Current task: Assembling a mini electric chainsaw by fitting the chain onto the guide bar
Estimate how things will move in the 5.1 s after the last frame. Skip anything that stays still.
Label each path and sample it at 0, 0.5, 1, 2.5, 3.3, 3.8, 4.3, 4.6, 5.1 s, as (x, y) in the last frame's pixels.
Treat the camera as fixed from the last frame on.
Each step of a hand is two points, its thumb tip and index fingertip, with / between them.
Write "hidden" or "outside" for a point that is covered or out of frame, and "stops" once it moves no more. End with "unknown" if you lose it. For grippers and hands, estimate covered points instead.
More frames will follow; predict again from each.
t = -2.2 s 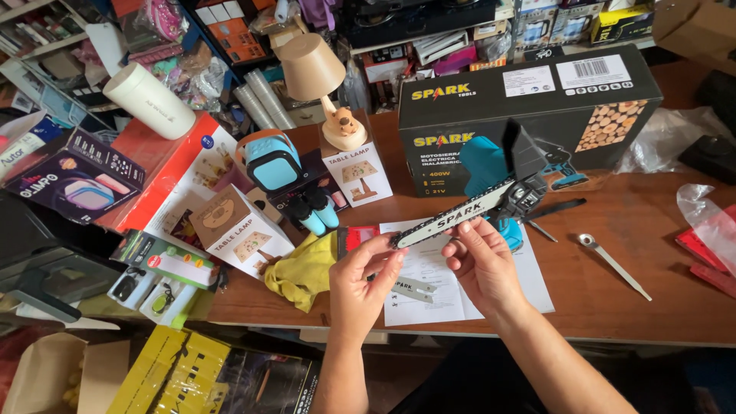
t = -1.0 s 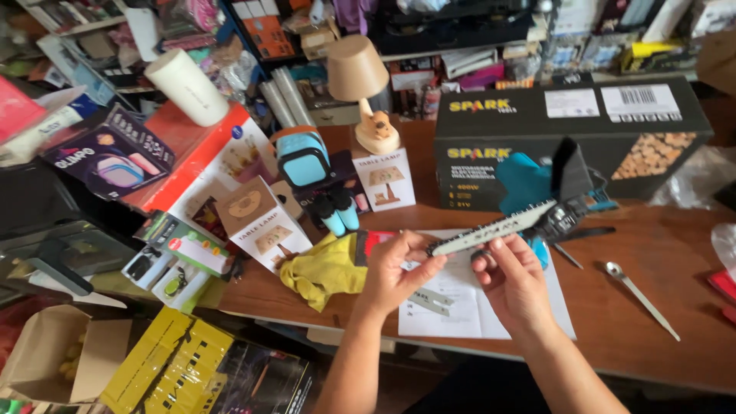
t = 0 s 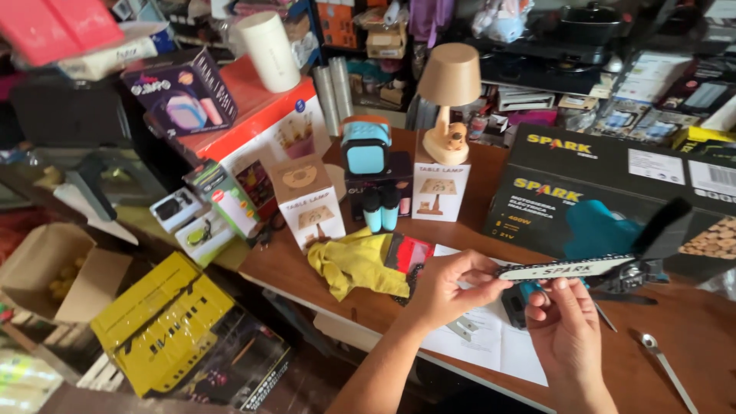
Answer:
black saw chain: (563, 263) (565, 263) (561, 259) (550, 256) (543, 263) (545, 266) (546, 266) (547, 265) (543, 261)
left hand: (504, 291)/(495, 278) (497, 292)/(493, 277) (493, 294)/(498, 279) (483, 278)/(474, 276) (487, 284)/(476, 282) (491, 289)/(478, 282) (487, 290)/(484, 277) stops
right hand: (560, 281)/(559, 286) (562, 279)/(559, 286) (559, 278)/(557, 283) (538, 280)/(537, 286) (530, 288)/(522, 284) (524, 283)/(522, 288) (528, 284)/(522, 288) (524, 284)/(520, 287) (513, 288)/(520, 288)

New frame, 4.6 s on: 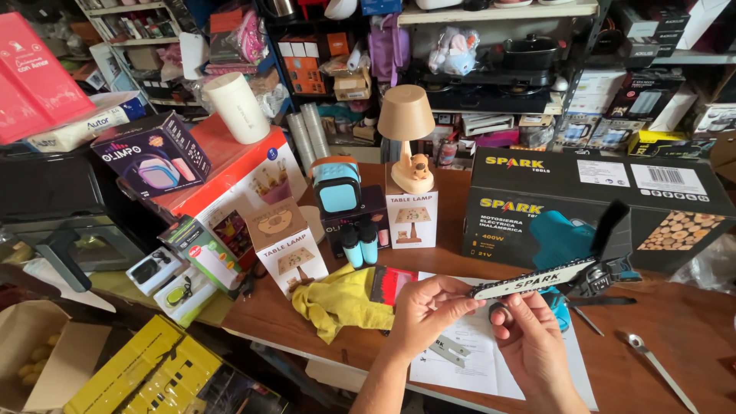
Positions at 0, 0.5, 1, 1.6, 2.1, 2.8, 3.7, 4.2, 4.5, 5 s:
left hand: (477, 307)/(472, 297) (475, 303)/(471, 297) (473, 305)/(468, 301) (480, 305)/(470, 298) (470, 304)/(466, 298) (462, 299)/(465, 292) (461, 289)/(465, 281) (458, 300)/(457, 293) (458, 294)/(459, 285) (456, 307)/(453, 297)
right hand: (515, 296)/(511, 300) (505, 301)/(512, 301) (504, 297)/(509, 302) (505, 297)/(509, 303) (505, 300)/(508, 305) (504, 301)/(507, 306) (504, 302)/(503, 310) (501, 303)/(499, 310) (498, 305)/(490, 305) (499, 307)/(492, 307)

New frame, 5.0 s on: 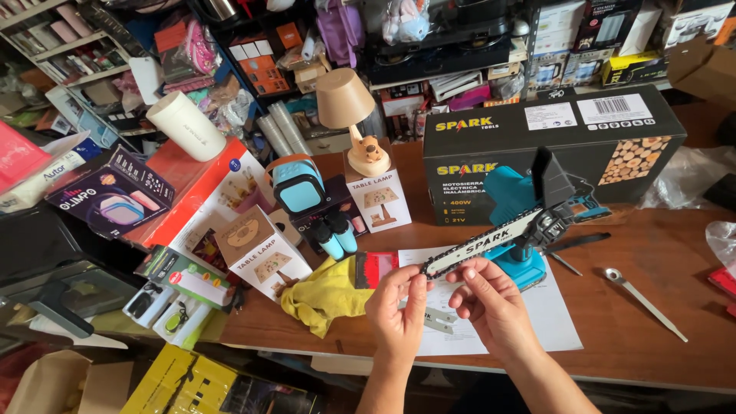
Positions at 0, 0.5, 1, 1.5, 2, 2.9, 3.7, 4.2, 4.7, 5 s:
black saw chain: (481, 237) (480, 243) (475, 252) (476, 251) (475, 250) (479, 254) (478, 250) (479, 251) (477, 249) (480, 239)
left hand: (421, 282)/(417, 273) (436, 282)/(425, 276) (442, 281)/(433, 286) (442, 278)/(436, 286) (441, 278)/(435, 284) (439, 282)/(430, 283) (438, 280)/(434, 279) (439, 282)/(435, 279) (439, 284)/(432, 271) (426, 276)/(420, 260)
right hand: (470, 271)/(464, 272) (491, 264)/(488, 264) (498, 260)/(497, 263) (498, 261)/(494, 262) (498, 265)/(494, 263) (496, 262)/(494, 266) (499, 263)/(496, 269) (500, 265)/(496, 270) (503, 264)/(500, 263) (502, 269)/(508, 260)

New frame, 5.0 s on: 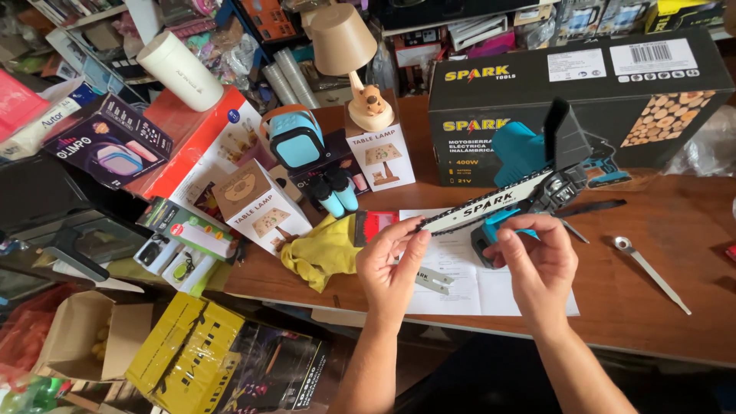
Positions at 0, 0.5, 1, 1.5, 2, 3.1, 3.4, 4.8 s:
teal mini electric chainsaw: (535, 184) (529, 179) (533, 169) (529, 172) (523, 183) (540, 177) (544, 179) (537, 182)
black saw chain: (483, 201) (457, 211) (447, 212) (465, 206) (473, 202) (543, 136) (543, 137) (551, 117)
left hand: (423, 238)/(418, 221) (417, 229)/(419, 216) (413, 222)/(415, 214) (418, 232)/(413, 222) (428, 223)/(419, 212) (556, 97)/(540, 67) (554, 99)/(537, 69) (544, 167)/(534, 143)
right hand: (504, 234)/(512, 224) (479, 207)/(477, 183) (474, 203)/(465, 194) (490, 224)/(488, 203) (515, 209)/(579, 124) (520, 203)/(603, 126) (531, 222)/(617, 141) (509, 217)/(534, 195)

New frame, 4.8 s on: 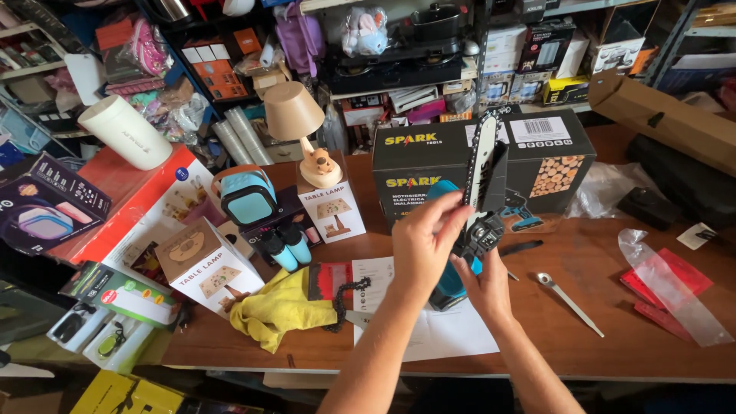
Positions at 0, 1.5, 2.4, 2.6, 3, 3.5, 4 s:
left hand: (471, 212)/(461, 193) (462, 233)/(456, 230) (463, 232)/(457, 231) (465, 233)/(458, 232) (467, 236)/(461, 234) stops
right hand: (452, 257)/(470, 236) (464, 267)/(481, 245) stops

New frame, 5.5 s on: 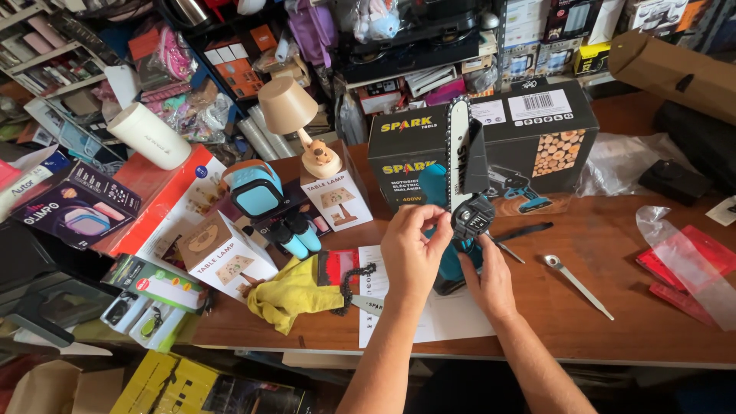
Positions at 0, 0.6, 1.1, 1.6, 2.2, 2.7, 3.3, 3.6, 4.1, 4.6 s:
black saw chain: (449, 163) (449, 161) (450, 159) (451, 158) (453, 159) (451, 160) (438, 153) stops
left hand: (449, 215)/(442, 214) (458, 213)/(436, 200) (452, 156)/(442, 153) (452, 158)/(442, 153) (460, 145)/(447, 139) (455, 149)/(443, 147) (410, 234)/(406, 226) (452, 245)/(437, 208) (428, 247)/(445, 216) (450, 261)/(476, 222)
right hand: (462, 257)/(477, 234) (461, 257)/(478, 233) (462, 256)/(478, 233) (461, 256)/(478, 233) (460, 255)/(478, 231) (461, 256)/(478, 232) (434, 244)/(457, 223) (435, 234)/(457, 233) (431, 235)/(446, 224) (433, 238)/(446, 231)

